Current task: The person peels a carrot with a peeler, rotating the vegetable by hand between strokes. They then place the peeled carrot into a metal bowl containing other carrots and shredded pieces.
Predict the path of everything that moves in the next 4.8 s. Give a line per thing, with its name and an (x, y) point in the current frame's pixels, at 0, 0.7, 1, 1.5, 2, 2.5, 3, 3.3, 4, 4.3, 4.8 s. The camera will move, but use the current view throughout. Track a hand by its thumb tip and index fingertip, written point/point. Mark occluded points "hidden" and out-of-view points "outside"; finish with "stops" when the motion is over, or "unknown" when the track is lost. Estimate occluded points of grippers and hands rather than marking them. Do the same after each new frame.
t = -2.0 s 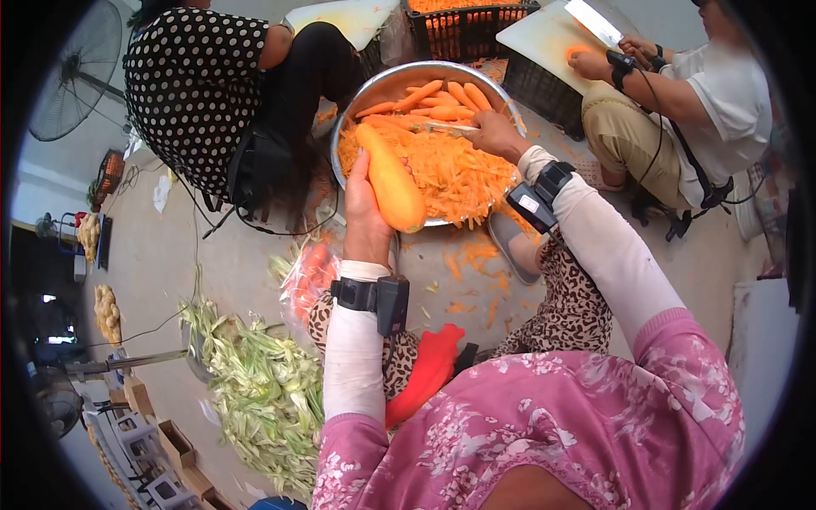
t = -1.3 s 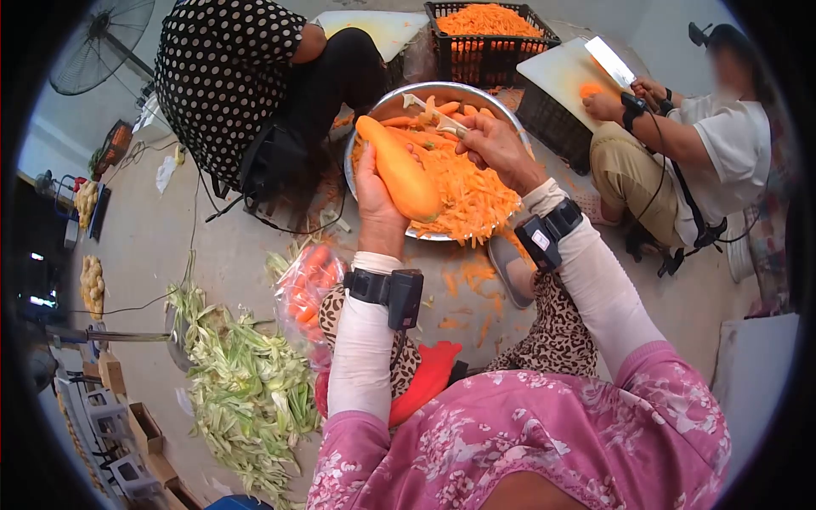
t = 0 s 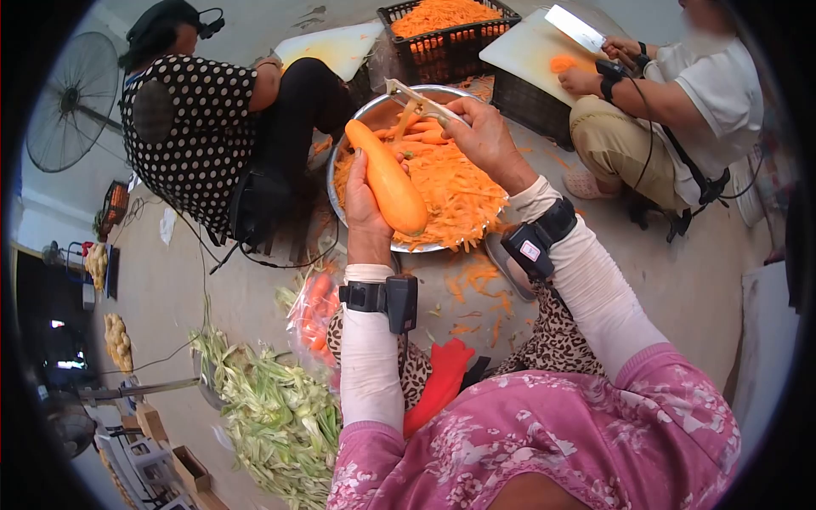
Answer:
large orange carrot: (388, 178) (394, 170) (389, 171) (400, 176) (393, 165) (371, 172) (368, 182) (386, 190) (374, 188) (393, 200) (377, 191)
cream-handled vegetable peeler: (423, 101) (458, 79) (447, 83) (443, 95) (432, 99) (394, 160) (388, 194) (409, 116) (399, 206) (407, 135) (418, 121)
left hand: (357, 150)/(382, 146) (375, 143)/(394, 141) (370, 141)/(389, 142) (397, 145)/(401, 151) (372, 132)/(394, 137) (338, 144)/(378, 133) (339, 151)/(378, 147) (362, 156)/(400, 152) (342, 161)/(375, 159) (367, 160)/(397, 165) (342, 159)/(379, 155)
right hand: (444, 120)/(446, 115) (477, 103)/(473, 100) (470, 105)/(465, 103) (467, 114)/(466, 109) (460, 117)/(455, 115) (429, 164)/(426, 168) (420, 196)/(416, 185) (429, 131)/(430, 125) (430, 203)/(422, 193) (432, 144)/(427, 131) (444, 132)/(447, 140)

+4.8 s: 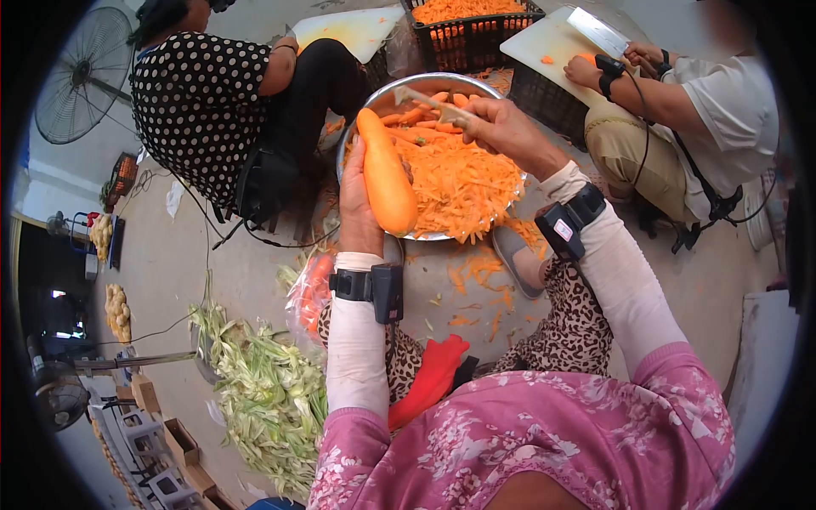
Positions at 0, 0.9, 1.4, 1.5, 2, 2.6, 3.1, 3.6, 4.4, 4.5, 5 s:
cream-handled vegetable peeler: (433, 105) (450, 101) (407, 201) (406, 191) (454, 101) (459, 142) (419, 186) (416, 166) (415, 200) stops
left hand: (353, 138)/(391, 137) (369, 141)/(412, 145) (349, 142)/(384, 144) (353, 142)/(389, 146) (364, 144)/(401, 142) (375, 147)/(403, 149) (360, 146)/(394, 142) (366, 149)/(397, 149) (350, 141)/(387, 143) (353, 142)/(388, 143) (357, 141)/(394, 144)
right hand: (460, 118)/(462, 127) (466, 112)/(468, 107) (440, 205)/(434, 199) (440, 193)/(436, 191) (469, 116)/(477, 112) (478, 144)/(483, 142) (452, 191)/(448, 188) (447, 171)/(448, 165) (450, 203)/(445, 196) (450, 204)/(443, 198) (445, 196)/(438, 193)

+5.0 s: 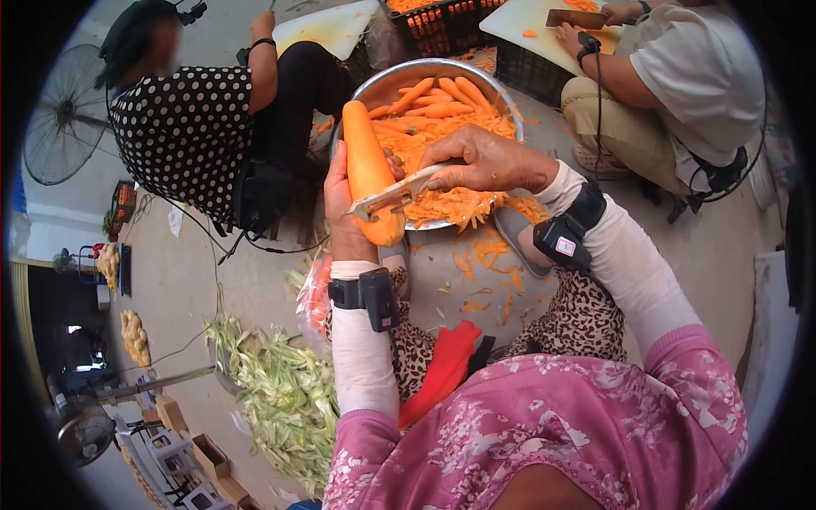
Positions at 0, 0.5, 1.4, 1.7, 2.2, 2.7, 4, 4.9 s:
large orange carrot: (370, 173) (392, 176) (368, 171) (367, 172) (362, 174) (367, 176) (372, 175) (374, 174)
cream-handled vegetable peeler: (398, 193) (410, 104) (399, 211) (392, 205) (391, 148) (387, 196) (387, 205) (415, 98)
left hand: (338, 142)/(376, 139) (368, 138)/(401, 136) (339, 142)/(377, 130) (336, 141)/(370, 141) (330, 147)/(367, 133) (335, 146)/(372, 142) (338, 147)/(378, 142) (340, 150)/(382, 143)
right hand: (431, 186)/(425, 183) (434, 113)/(437, 107) (431, 208)/(422, 203) (427, 201)/(418, 194) (426, 149)/(422, 145) (422, 199)/(416, 189) (424, 200)/(420, 196) (435, 113)/(437, 116)

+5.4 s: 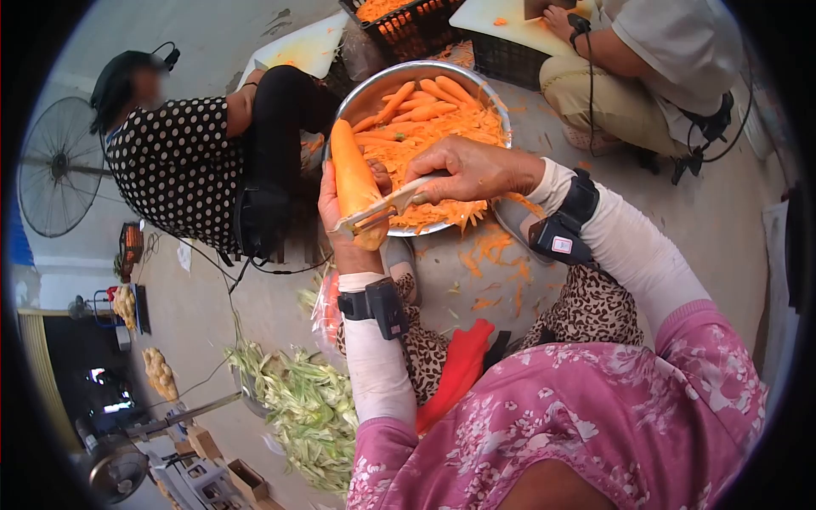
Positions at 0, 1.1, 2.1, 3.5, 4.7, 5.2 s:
large orange carrot: (357, 184) (350, 185) (367, 189) (381, 183) (394, 186) (384, 181)
cream-handled vegetable peeler: (383, 207) (376, 201) (374, 142) (390, 117) (373, 113) (405, 96)
left hand: (326, 161)/(357, 148) (321, 166)/(356, 148) (335, 163)/(368, 150) (348, 156)/(379, 145) (369, 149)/(382, 141) (351, 155)/(377, 149)
right hand: (421, 204)/(415, 198) (414, 193)/(407, 187) (410, 150)/(409, 142) (414, 151)/(413, 151) (402, 150)/(396, 146) (429, 124)/(430, 122)

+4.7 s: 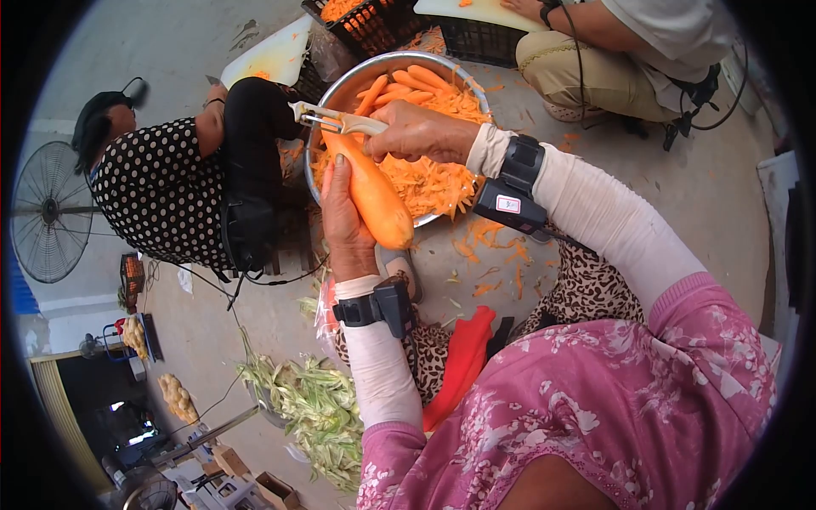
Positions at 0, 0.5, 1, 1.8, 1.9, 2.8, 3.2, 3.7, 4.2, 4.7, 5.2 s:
large orange carrot: (370, 190) (359, 187) (355, 190) (346, 193) (346, 196) (352, 192) (344, 187) (330, 192) (340, 190) (343, 191) (332, 194)
cream-handled vegetable peeler: (337, 120) (370, 96) (374, 101) (351, 100) (342, 110) (347, 112) (345, 108) (356, 217) (342, 158) (364, 89) (358, 218)
left hand: (339, 157)/(352, 146) (322, 165)/(347, 155) (320, 167)/(351, 156) (308, 171)/(353, 145) (309, 167)/(356, 141) (314, 164)/(359, 136) (307, 167)/(343, 142) (289, 178)/(331, 157) (301, 171)/(340, 155) (307, 173)/(343, 155) (291, 178)/(333, 161)
right hand: (371, 154)/(366, 150) (399, 121)/(400, 118) (407, 107)/(408, 97) (372, 132)/(375, 126) (368, 145)/(368, 138) (383, 150)/(379, 144) (360, 129)/(369, 126) (389, 211)/(393, 205) (373, 161)/(379, 156) (383, 97)/(399, 101) (389, 212)/(398, 200)

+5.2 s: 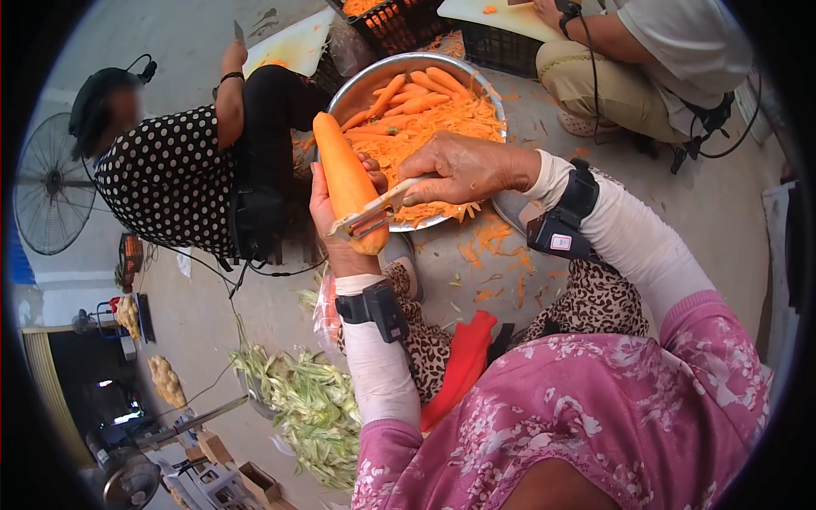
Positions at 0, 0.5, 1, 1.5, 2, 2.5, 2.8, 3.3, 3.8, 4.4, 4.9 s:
large orange carrot: (349, 182) (380, 186) (372, 182) (357, 184) (349, 183) (369, 180) (353, 185) (349, 188) (352, 189) stops
cream-handled vegetable peeler: (377, 208) (378, 99) (404, 93) (372, 156) (368, 187) (400, 72) (373, 173) (380, 113) (384, 116) (391, 111) (372, 154)
left hand: (309, 163)/(354, 150) (340, 156)/(375, 145) (335, 157)/(378, 148) (321, 161)/(350, 148) (320, 160)/(355, 150) (332, 157)/(374, 147) (310, 169)/(346, 153) (309, 166)/(345, 146) (316, 166)/(352, 146) (324, 165)/(355, 152) (314, 166)/(345, 144)
right hand: (410, 204)/(419, 194) (404, 104)/(421, 104) (422, 96)/(437, 98) (404, 152)/(410, 157) (404, 184)/(407, 179) (420, 85)/(420, 81) (409, 177)/(415, 178) (401, 127)/(413, 131) (406, 127)/(417, 124) (420, 119)/(430, 117) (406, 162)/(412, 162)

